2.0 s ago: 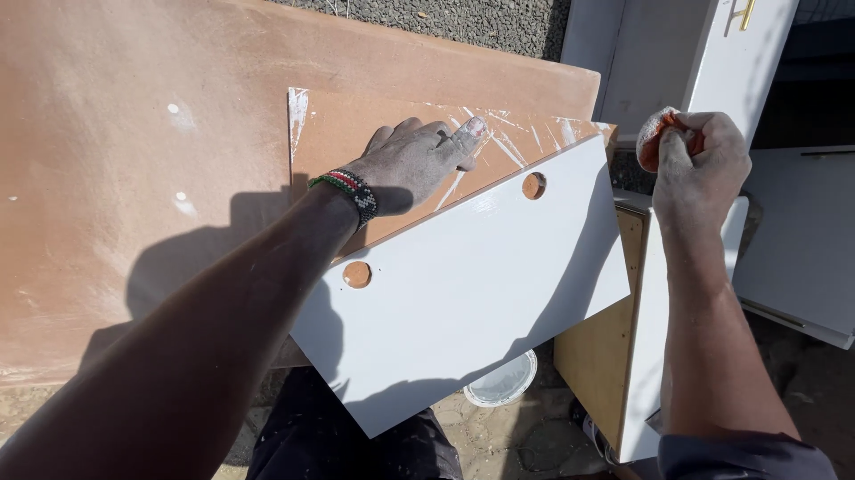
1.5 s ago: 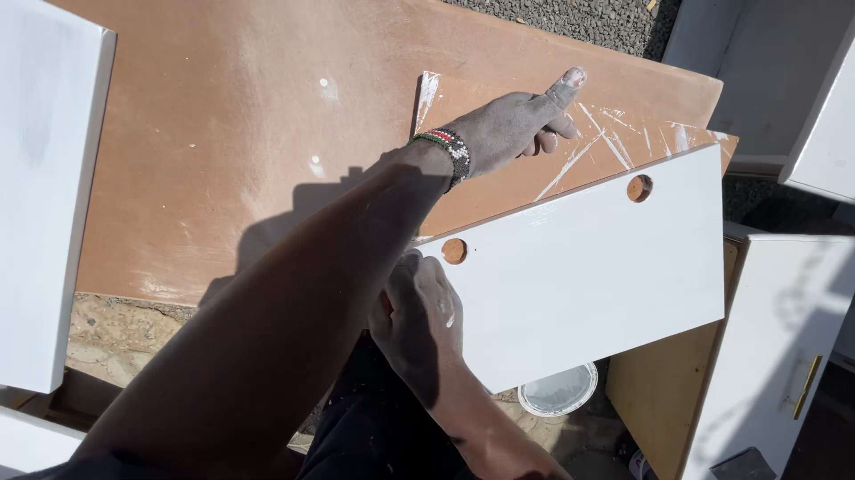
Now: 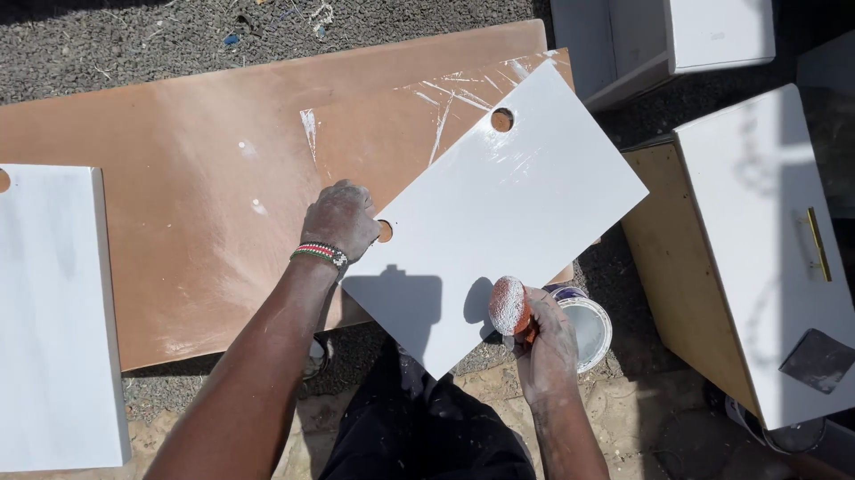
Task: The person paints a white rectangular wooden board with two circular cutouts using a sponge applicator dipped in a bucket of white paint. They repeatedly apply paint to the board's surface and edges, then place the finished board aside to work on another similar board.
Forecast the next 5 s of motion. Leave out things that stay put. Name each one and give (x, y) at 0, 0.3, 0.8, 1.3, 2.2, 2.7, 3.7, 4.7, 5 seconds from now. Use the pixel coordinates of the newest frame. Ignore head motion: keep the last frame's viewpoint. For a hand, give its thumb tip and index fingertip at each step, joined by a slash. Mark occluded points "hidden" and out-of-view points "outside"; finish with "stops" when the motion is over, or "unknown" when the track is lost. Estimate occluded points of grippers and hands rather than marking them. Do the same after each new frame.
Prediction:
white board with two round cutouts: (494, 217) (493, 216) (508, 261) (629, 341) (717, 366) (774, 251) (452, 239) outside outside
orange paint-covered sponge applicator: (509, 307) (526, 341) (534, 435) outside outside (710, 404) (526, 389) outside outside
left hand: (378, 235)/(367, 219) (376, 232)/(359, 216) (395, 287)/(398, 277) (527, 383)/(505, 364) (617, 394)/(607, 374) (680, 296)/(671, 287) (390, 369)/(372, 365) outside outside
right hand: (522, 296)/(510, 292) (543, 341)/(530, 325) (564, 438)/(548, 401) outside outside (715, 443)/(732, 399) (549, 421)/(544, 360) outside outside

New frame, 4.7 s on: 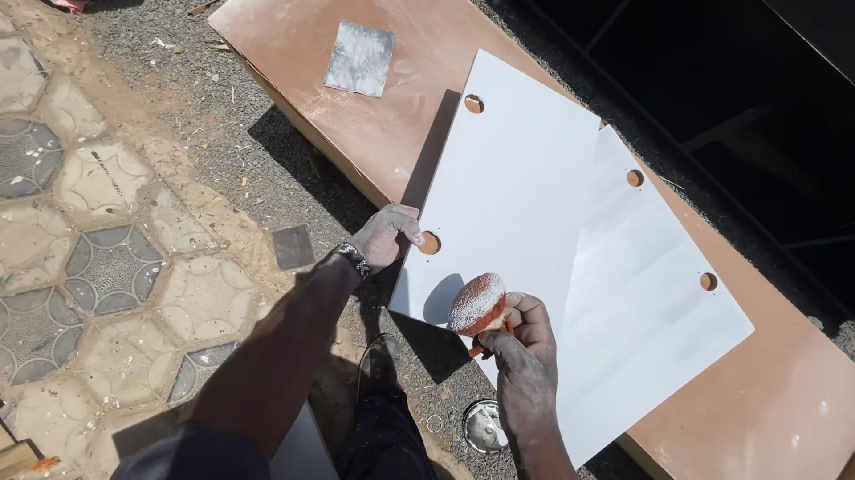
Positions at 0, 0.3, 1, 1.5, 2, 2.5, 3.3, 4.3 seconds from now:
white board with two round cutouts: (505, 213) (448, 144) (416, 106) (406, 107) (406, 107) hidden hidden hidden
orange paint-covered sponge applicator: (478, 307) (451, 244) (399, 235) (478, 317) outside outside outside outside
left hand: (416, 241)/(411, 233) (353, 169)/(345, 162) (298, 29)/(295, 71) (416, 228)/(412, 243) outside outside outside outside
right hand: (490, 344)/(503, 307) (454, 272)/(473, 243) (407, 263)/(416, 232) (487, 345)/(495, 316) outside outside outside outside

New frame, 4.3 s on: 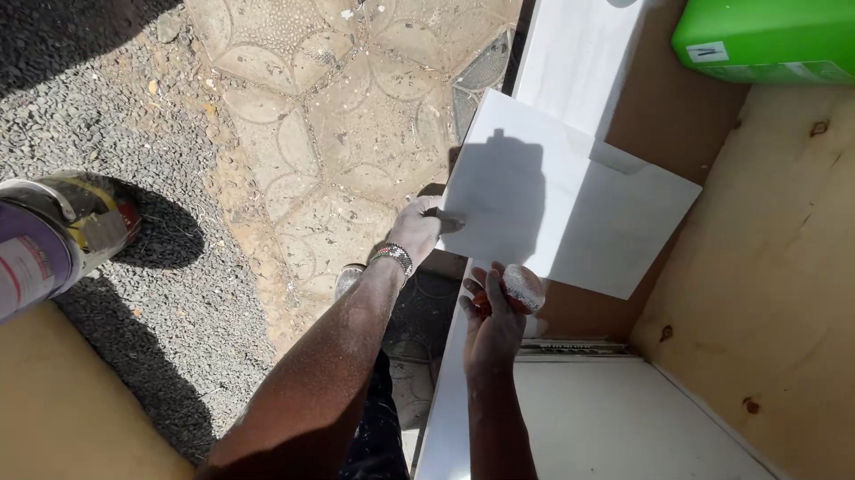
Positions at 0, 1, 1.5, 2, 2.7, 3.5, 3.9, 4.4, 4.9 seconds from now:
white board with two round cutouts and grey streaks: (564, 200) hidden outside outside outside outside outside outside outside
orange paint-covered sponge applicator: (520, 289) outside outside outside outside outside outside outside outside
left hand: (466, 223)/(450, 202) outside outside outside outside outside outside outside outside
right hand: (494, 274)/(495, 268) outside unknown

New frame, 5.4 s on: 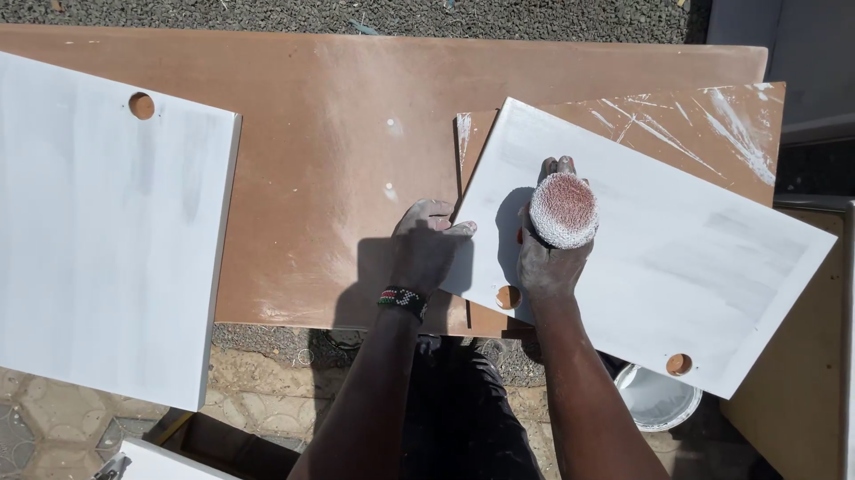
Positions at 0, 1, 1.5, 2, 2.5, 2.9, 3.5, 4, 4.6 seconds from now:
white board with two round cutouts and grey streaks: (635, 247) (608, 253) stops
orange paint-covered sponge applicator: (564, 211) outside outside (753, 454) (448, 444) (43, 432) outside outside outside
left hand: (475, 228)/(453, 216) outside outside outside (296, 475)/(301, 452) outside/(1, 430) outside outside outside
right hand: (508, 207)/(524, 184) outside outside (762, 462)/(721, 444) unknown

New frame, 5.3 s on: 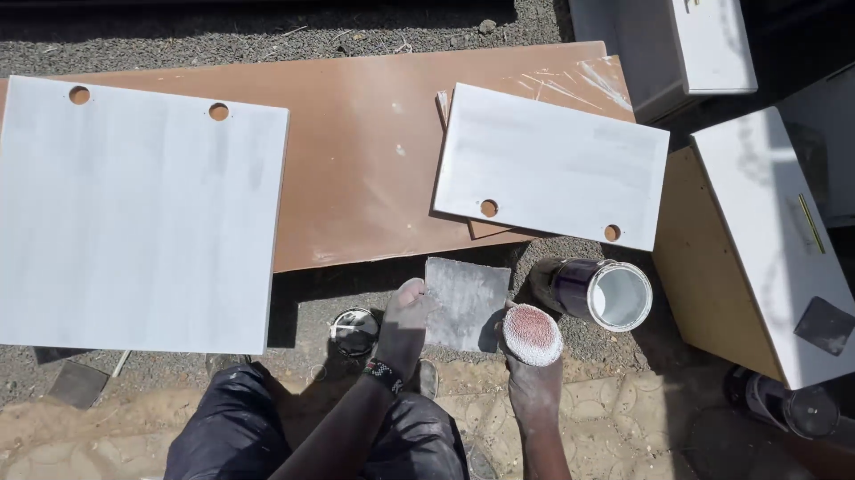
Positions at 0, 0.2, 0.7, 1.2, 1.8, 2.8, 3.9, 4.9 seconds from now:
orange paint-covered sponge applicator: (532, 335) (559, 329) (543, 222) (502, 120) (504, 128) (502, 152) (502, 156) (499, 149)
grey sandpaper sheet: (466, 305) (511, 321) (449, 181) (361, 157) (425, 158) (420, 177) (422, 118) (361, 111)
left hand: (427, 297)/(424, 290) (487, 328)/(484, 323) (446, 198)/(443, 204) (367, 170)/(372, 173) (435, 173)/(437, 171) (422, 191)/(431, 194) (426, 128)/(430, 145) (376, 121)/(358, 103)
right hand: (495, 333)/(508, 308) (525, 337)/(554, 313) (511, 221)/(521, 220) (479, 117)/(476, 127) (479, 132)/(476, 142) (473, 148)/(471, 155) (477, 153)/(473, 157) (472, 144)/(477, 148)

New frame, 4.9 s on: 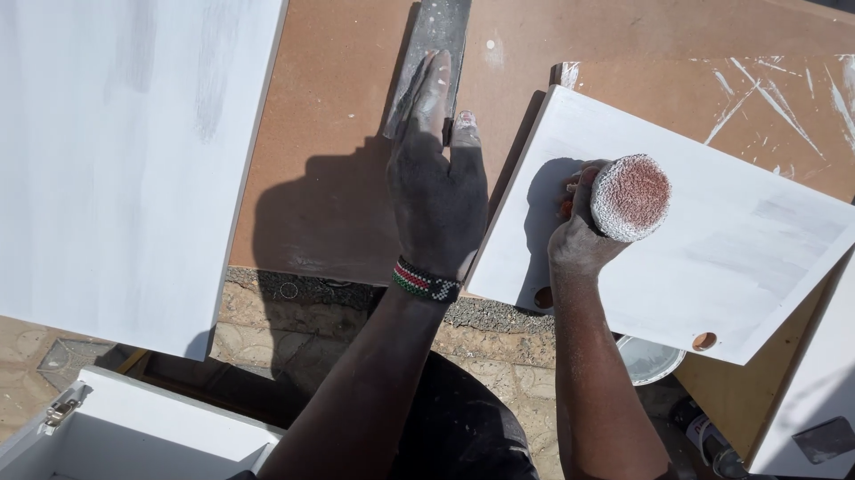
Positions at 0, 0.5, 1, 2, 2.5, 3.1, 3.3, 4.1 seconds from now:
orange paint-covered sponge applicator: (629, 199) (622, 196) (626, 199) (620, 200) (612, 200) (603, 204) (604, 205) (624, 183)
grey sandpaper sheet: (433, 64) (482, 83) (482, 83) (499, 48) (516, 109) (514, 101) (523, 93) (471, 249)
left hand: (457, 118)/(434, 62) (507, 231)/(507, 193) (484, 271)/(480, 252) (495, 89)/(474, 45) (519, 131)/(516, 113) (542, 113)/(535, 102) (542, 114)/(535, 112) (472, 281)/(476, 263)
right hand: (589, 167)/(593, 174) (588, 168)/(580, 175) (593, 171)/(583, 174) (577, 171)/(595, 171) (569, 173)/(596, 172) (562, 175)/(580, 172) (559, 177)/(576, 175) (553, 171)/(561, 170)

